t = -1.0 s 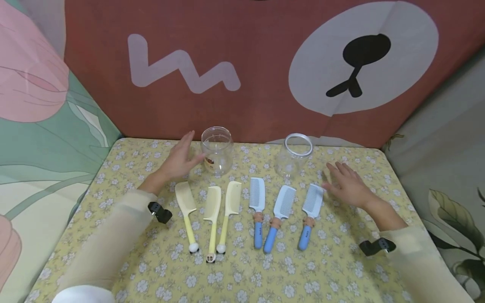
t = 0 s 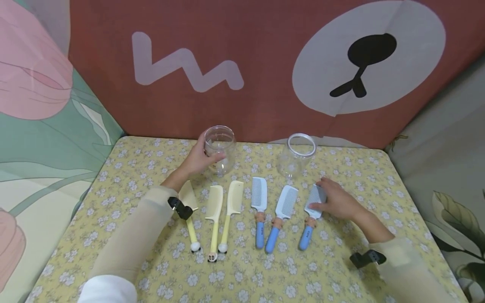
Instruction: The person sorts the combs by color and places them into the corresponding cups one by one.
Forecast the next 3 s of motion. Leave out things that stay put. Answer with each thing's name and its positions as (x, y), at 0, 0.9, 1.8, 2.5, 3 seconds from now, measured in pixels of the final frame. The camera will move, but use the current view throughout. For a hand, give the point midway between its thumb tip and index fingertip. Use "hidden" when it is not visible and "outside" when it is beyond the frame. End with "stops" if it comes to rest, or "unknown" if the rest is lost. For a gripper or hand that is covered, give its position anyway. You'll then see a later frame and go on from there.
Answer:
blue comb with bear handle: (312, 215) (312, 215) (321, 202) (330, 172) (313, 136)
right hand: (315, 194) (318, 187) (331, 170) (344, 139) (326, 98)

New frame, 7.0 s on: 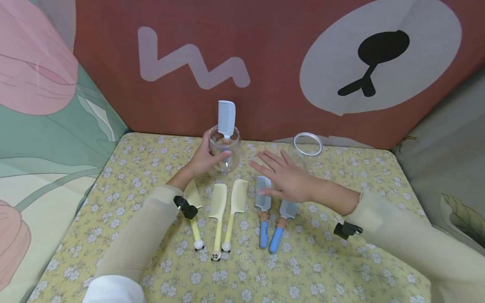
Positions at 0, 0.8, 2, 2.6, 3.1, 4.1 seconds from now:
blue comb with bear handle: (284, 216) (284, 216) (296, 210) (291, 210) (299, 184) (278, 114)
right hand: (257, 178) (290, 200) (303, 181) (299, 171) (312, 147) (293, 72)

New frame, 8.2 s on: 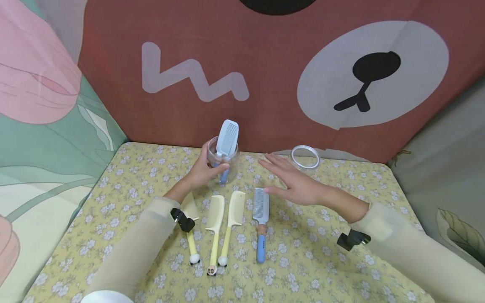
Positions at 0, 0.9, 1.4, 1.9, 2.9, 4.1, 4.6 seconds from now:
blue wide-tooth comb with bear handle: (261, 223) (261, 223) (261, 223) (259, 223) (259, 223) (268, 213) (268, 216)
right hand: (263, 175) (264, 199) (264, 201) (261, 203) (259, 201) (261, 184) (263, 186)

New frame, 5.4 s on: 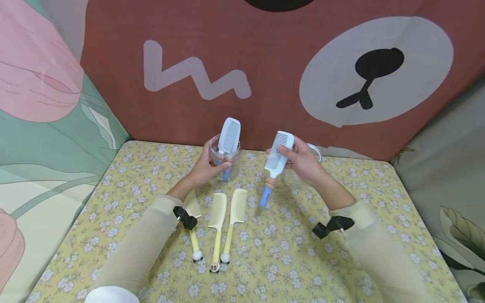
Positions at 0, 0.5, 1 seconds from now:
blue wide-tooth comb with bear handle: (274, 171) (270, 146) (255, 124)
right hand: (279, 142) (274, 118) (259, 93)

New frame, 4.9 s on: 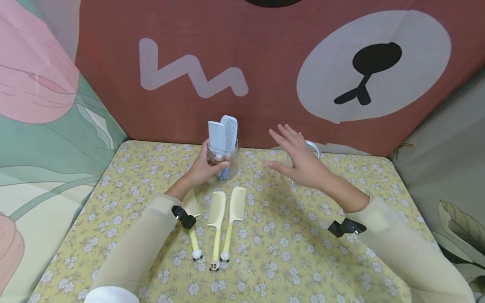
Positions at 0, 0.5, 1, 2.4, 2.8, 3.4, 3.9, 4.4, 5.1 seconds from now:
left hand: (222, 149) (222, 149) (222, 149) (221, 149) (221, 150) (196, 158) (184, 182) (189, 196) (189, 202)
right hand: (271, 148) (312, 147) (317, 155) (301, 156) stops

